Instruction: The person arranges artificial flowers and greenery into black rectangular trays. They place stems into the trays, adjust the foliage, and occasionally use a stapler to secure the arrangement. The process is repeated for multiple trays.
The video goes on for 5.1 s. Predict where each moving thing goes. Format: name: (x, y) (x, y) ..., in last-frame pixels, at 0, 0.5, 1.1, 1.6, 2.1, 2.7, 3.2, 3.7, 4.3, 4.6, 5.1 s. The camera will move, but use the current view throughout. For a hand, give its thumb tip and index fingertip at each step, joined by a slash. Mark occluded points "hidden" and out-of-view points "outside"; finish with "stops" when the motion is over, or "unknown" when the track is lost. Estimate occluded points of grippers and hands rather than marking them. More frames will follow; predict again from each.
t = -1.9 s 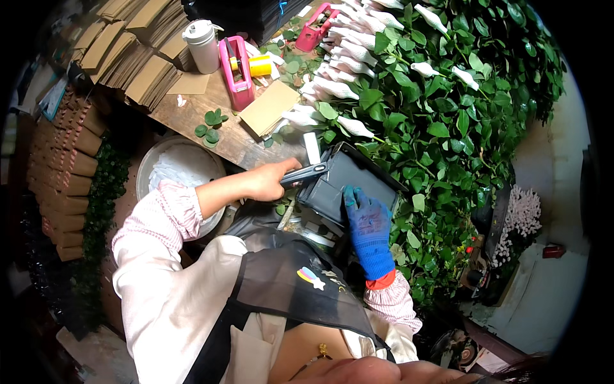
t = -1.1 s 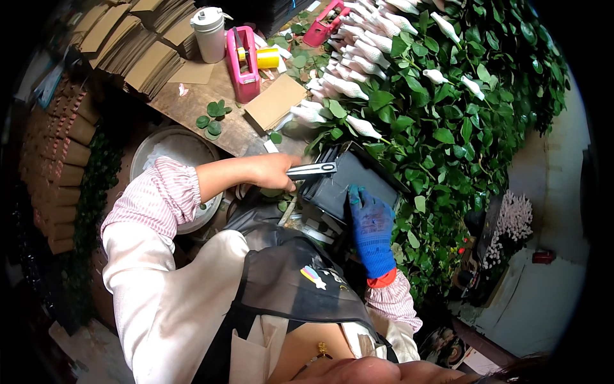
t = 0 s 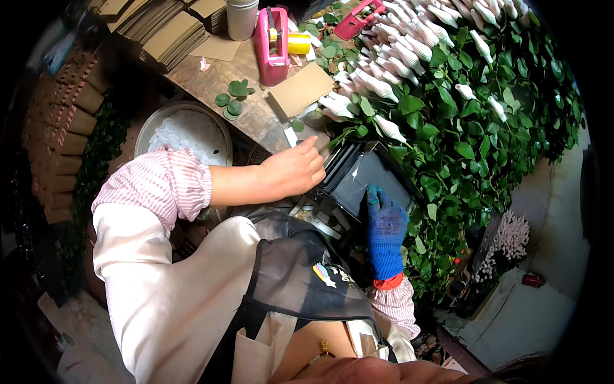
black and silver stapler: hidden hidden hidden (393, 230) (426, 233) (396, 243) (397, 245) (404, 248) (317, 163) (319, 137) (316, 141)
rose bouquet in black wrapping: (366, 182) (368, 182) (368, 189) (406, 204) (384, 202) (380, 199) (376, 198) (383, 199) (371, 193) (366, 189) (367, 188)
left hand: (308, 176)/(312, 167) (311, 138)/(314, 134) (325, 124)/(333, 119) (351, 248)/(388, 196) (360, 220)/(400, 191) unknown
right hand: (378, 210)/(374, 187) (378, 210)/(375, 186) (372, 210)/(372, 190) (336, 228)/(383, 191) (395, 226)/(400, 221) (366, 256)/(390, 244) (368, 256)/(382, 242) (378, 255)/(393, 245) (387, 219)/(404, 206) (386, 219)/(397, 205) (388, 219)/(398, 205)

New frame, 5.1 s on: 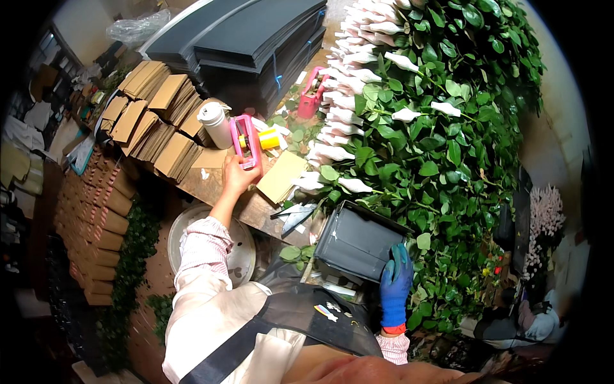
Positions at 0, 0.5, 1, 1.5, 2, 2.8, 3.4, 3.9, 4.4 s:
rose bouquet in black wrapping: (363, 243) (364, 245) (362, 243) (366, 245) (364, 244) (364, 246) (364, 246) (377, 256) (349, 239)
left hand: (259, 168)/(246, 164) (241, 152)/(243, 161) (248, 183)/(245, 187) (353, 239)/(335, 236) (315, 250)/(306, 237) (259, 231)/(267, 231) (259, 180)/(258, 181) (409, 232)/(411, 227) (393, 242)/(408, 239)
right hand: (391, 264)/(396, 248) (392, 264)/(397, 250) (390, 260)/(395, 247) (389, 262)/(394, 248) (349, 256)/(350, 234) (266, 218)/(260, 216) (266, 250)/(256, 247) (404, 288)/(390, 283) (353, 275)/(344, 277)

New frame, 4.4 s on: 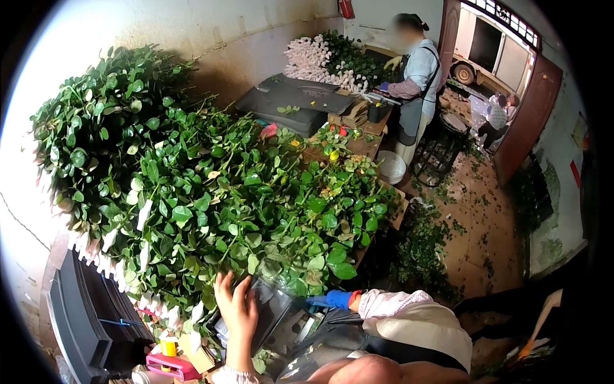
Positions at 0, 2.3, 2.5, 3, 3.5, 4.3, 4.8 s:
rose bouquet in black wrapping: (272, 303) (416, 247) (419, 275) (456, 278) (448, 285) hidden hidden
left hand: (248, 294)/(247, 281) (282, 317)/(277, 307) (248, 324)/(244, 314) (247, 319)/(243, 308) (187, 360)/(176, 354) (91, 376)/(90, 376) (104, 346)/(94, 349)
right hand: (309, 302)/(312, 309) (441, 257)/(429, 259) (434, 276)/(425, 278) (442, 273)/(437, 274) (257, 343)/(239, 330) (276, 340)/(263, 328) (226, 349)/(195, 323)

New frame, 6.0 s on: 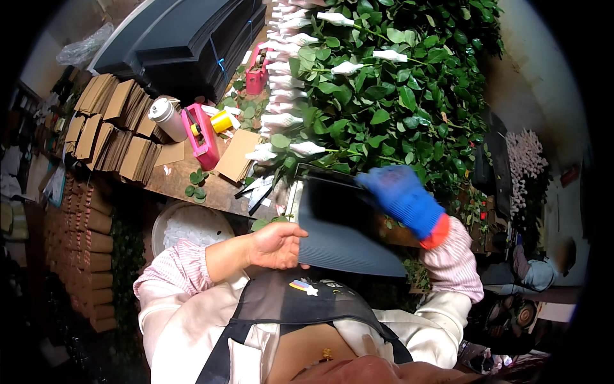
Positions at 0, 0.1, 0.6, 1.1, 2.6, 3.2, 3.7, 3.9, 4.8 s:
black corrugated sheet: (345, 230) (334, 227) (326, 233) (325, 227) (335, 190) (329, 197) (326, 213) (320, 213) (317, 211)
brown cardboard piece: (238, 156) (238, 156) (238, 156) (238, 156) (238, 153) (279, 199) (304, 214) (305, 213) (297, 209)
leafy rose stem: (332, 151) (332, 151) (332, 151) hidden hidden hidden hidden hidden (358, 219)
left hand: (300, 226)/(313, 251) (293, 223)/(289, 253) (321, 228)/(330, 196) (321, 226)/(329, 195) (304, 235)/(314, 216) (312, 227)/(325, 206) (290, 219)/(297, 206) (290, 216)/(299, 209) (292, 229)/(298, 204)
right hand: (363, 193)/(367, 184) (350, 186)/(352, 176) (348, 198)/(347, 173) (333, 210)/(336, 182) (238, 164)/(230, 152) (284, 218)/(272, 203) (312, 213)/(314, 222) (308, 214)/(315, 225) (379, 226)/(370, 209)

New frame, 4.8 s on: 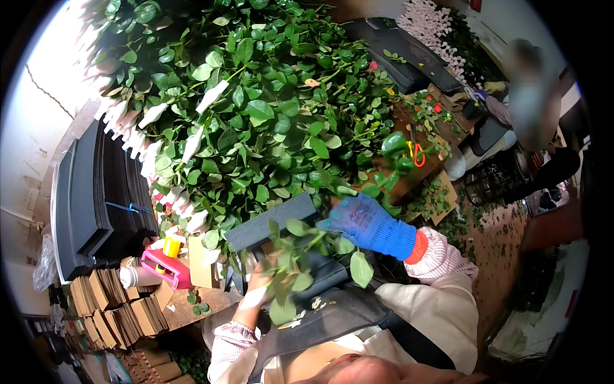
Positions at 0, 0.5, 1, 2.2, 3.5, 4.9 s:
leafy rose stem: (317, 240) (328, 259) stops
leafy rose stem: hidden hidden (303, 133) (323, 245) (315, 251) (315, 251)
left hand: (286, 278)/(275, 255) (290, 282)/(288, 270) (290, 278)/(288, 270) (286, 277)/(276, 252) (288, 272)/(276, 248) (283, 265)/(277, 252)
right hand: (342, 227)/(321, 222) (342, 219)/(335, 214) (311, 137)/(306, 124) (365, 219)/(340, 219) (361, 223)/(348, 220) (350, 206)/(330, 194)

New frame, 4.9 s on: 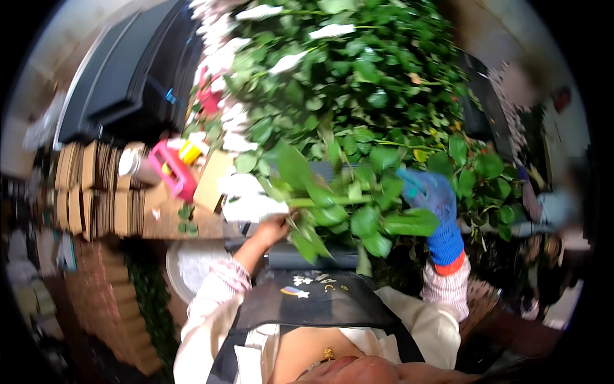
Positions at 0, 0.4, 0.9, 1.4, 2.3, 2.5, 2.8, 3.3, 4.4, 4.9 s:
leafy rose stem: (360, 200) (362, 197) (341, 200) (331, 198) (324, 198) stops
white mesh bud sleeves: (255, 208) (296, 204) (296, 204) (297, 202) (277, 206) (275, 210) (261, 219) (255, 230) (273, 233) (180, 285)
left hand: (294, 222)/(294, 207) (299, 216)/(285, 190) (300, 217)/(291, 199) (304, 218)/(294, 206) (286, 208)/(278, 213) (284, 206)/(283, 212) (266, 215)/(263, 220) (264, 220)/(260, 224) (284, 236)/(281, 238) (222, 265)/(212, 265)
right hand: (402, 199)/(395, 180) (381, 204)/(379, 193) (341, 213)/(341, 201) (320, 207)/(326, 201) (316, 210)/(320, 198) (313, 210)/(319, 197) (314, 217)/(318, 201) (318, 218)/(317, 206) (310, 233)/(312, 231) (312, 239)/(311, 237)

